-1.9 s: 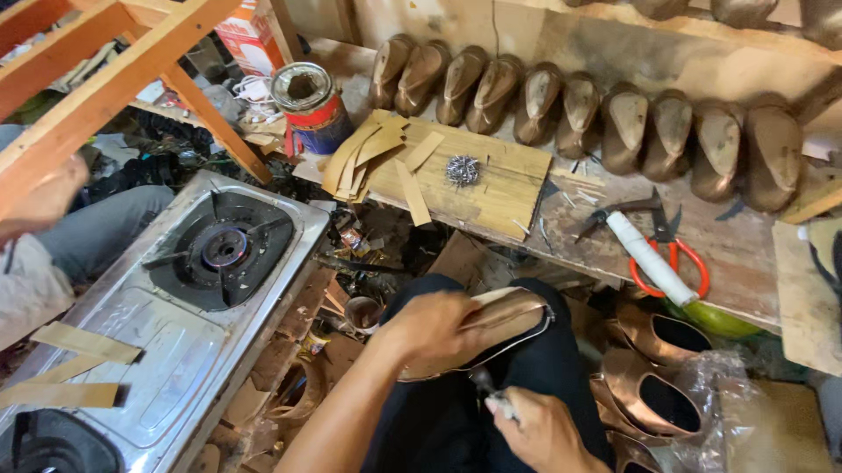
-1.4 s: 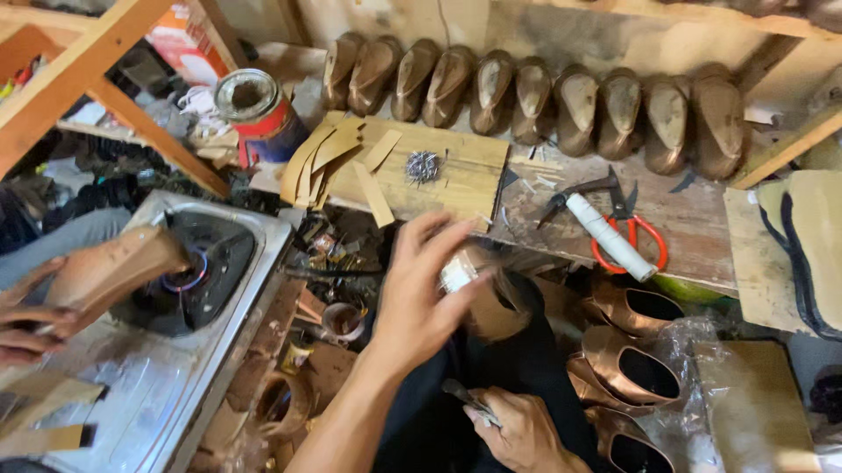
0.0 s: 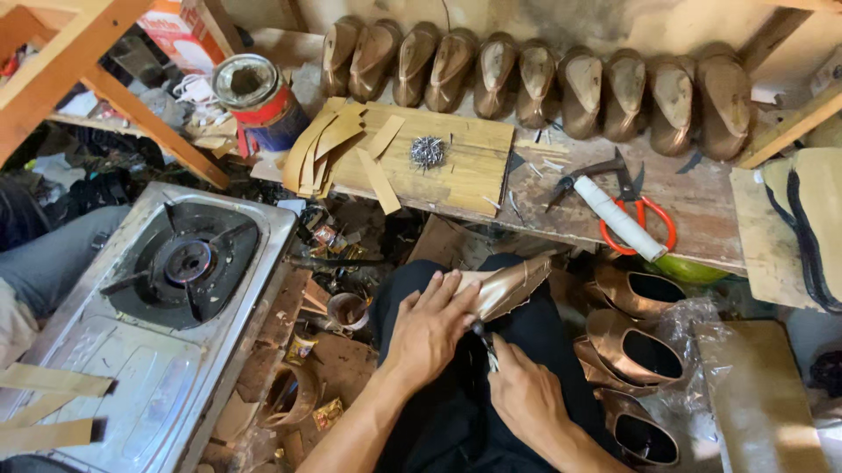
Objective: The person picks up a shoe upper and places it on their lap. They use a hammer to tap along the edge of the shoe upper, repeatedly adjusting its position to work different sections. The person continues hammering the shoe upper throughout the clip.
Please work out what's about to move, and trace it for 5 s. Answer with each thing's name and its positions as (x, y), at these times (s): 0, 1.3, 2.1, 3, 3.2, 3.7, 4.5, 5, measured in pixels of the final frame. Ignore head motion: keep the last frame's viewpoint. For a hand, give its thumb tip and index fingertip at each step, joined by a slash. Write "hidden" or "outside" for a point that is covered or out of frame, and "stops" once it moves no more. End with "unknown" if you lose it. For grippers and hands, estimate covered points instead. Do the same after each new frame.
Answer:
bronze shoe upper on a last: (489, 293) (490, 295) (505, 297) (478, 295) (475, 296) (478, 297) (478, 292) (504, 381)
hammer-pliers with white-wrapped handle: (489, 349) (527, 340) (549, 339) (528, 301) (524, 301) (499, 332) (554, 311) (549, 363)
left hand: (467, 317)/(473, 280) (479, 321)/(482, 272) (503, 306)/(496, 272) (422, 318)/(422, 292) (415, 318)/(421, 293) (417, 319)/(424, 294) (444, 341)/(417, 274) (508, 362)/(481, 283)
right hand: (496, 368)/(495, 336) (524, 347)/(514, 337) (549, 360)/(545, 332) (522, 311)/(536, 319) (520, 313)/(533, 317) (498, 348)/(507, 350) (551, 326)/(558, 344) (550, 371)/(543, 377)

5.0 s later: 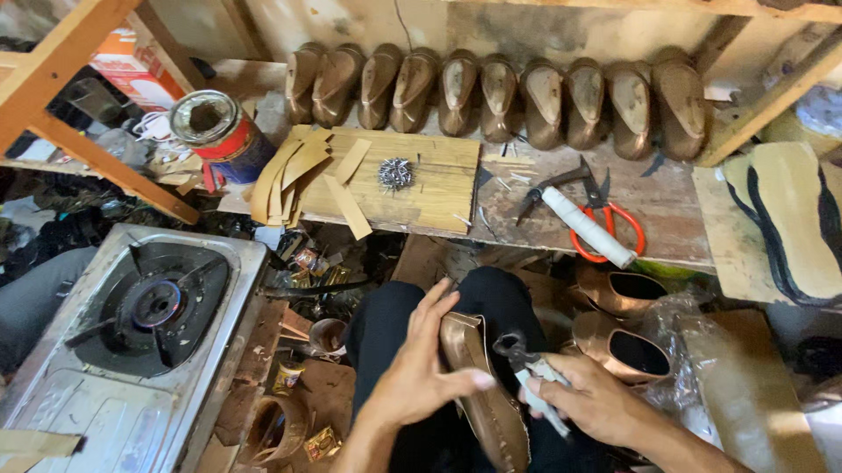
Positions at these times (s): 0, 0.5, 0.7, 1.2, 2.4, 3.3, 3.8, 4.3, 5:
bronze shoe upper on a last: (484, 397) (489, 415) (488, 418) (480, 414) (481, 426) (477, 423) (477, 425) (475, 425) (464, 407)
hammer-pliers with white-wrapped handle: (530, 372) (526, 354) (513, 353) (521, 379) (507, 378) (513, 395) (513, 387) (509, 382) (556, 445)
left hand: (486, 377)/(455, 299) (500, 366)/(483, 300) (497, 368)/(482, 302) (486, 354)/(478, 314) (483, 345)/(480, 324) (472, 348)/(472, 328) (483, 346)/(482, 335) (475, 342)/(478, 334) (436, 323)/(459, 327)
right hand: (531, 380)/(526, 387) (557, 373)/(521, 325) (578, 378)/(526, 328) (517, 397)/(511, 361) (509, 399)/(507, 347) (507, 412)/(504, 404) (516, 409)/(509, 380) (502, 396)/(511, 409) (508, 418)/(512, 388)

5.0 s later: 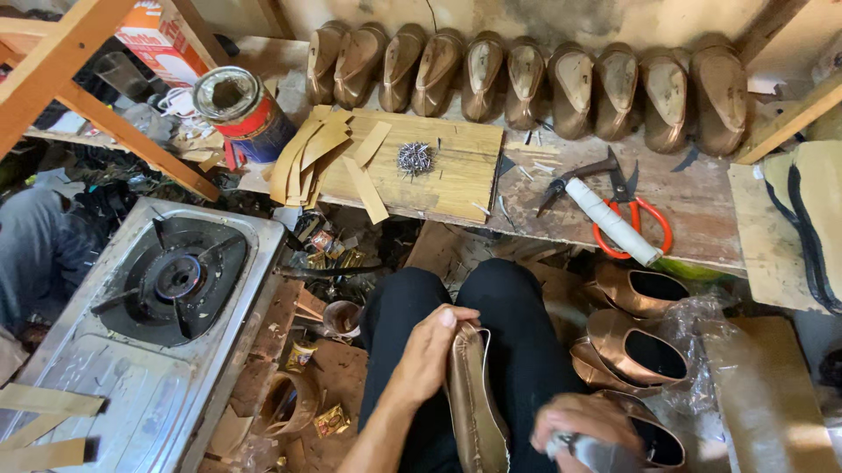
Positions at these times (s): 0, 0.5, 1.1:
hammer-pliers with white-wrapped handle: (568, 447) (500, 366) (490, 369)
left hand: (451, 315)/(474, 320) (451, 308)/(474, 322) (436, 304)/(461, 314)
right hand: (521, 416)/(526, 386) (507, 389)/(518, 382) (488, 382)/(506, 383)

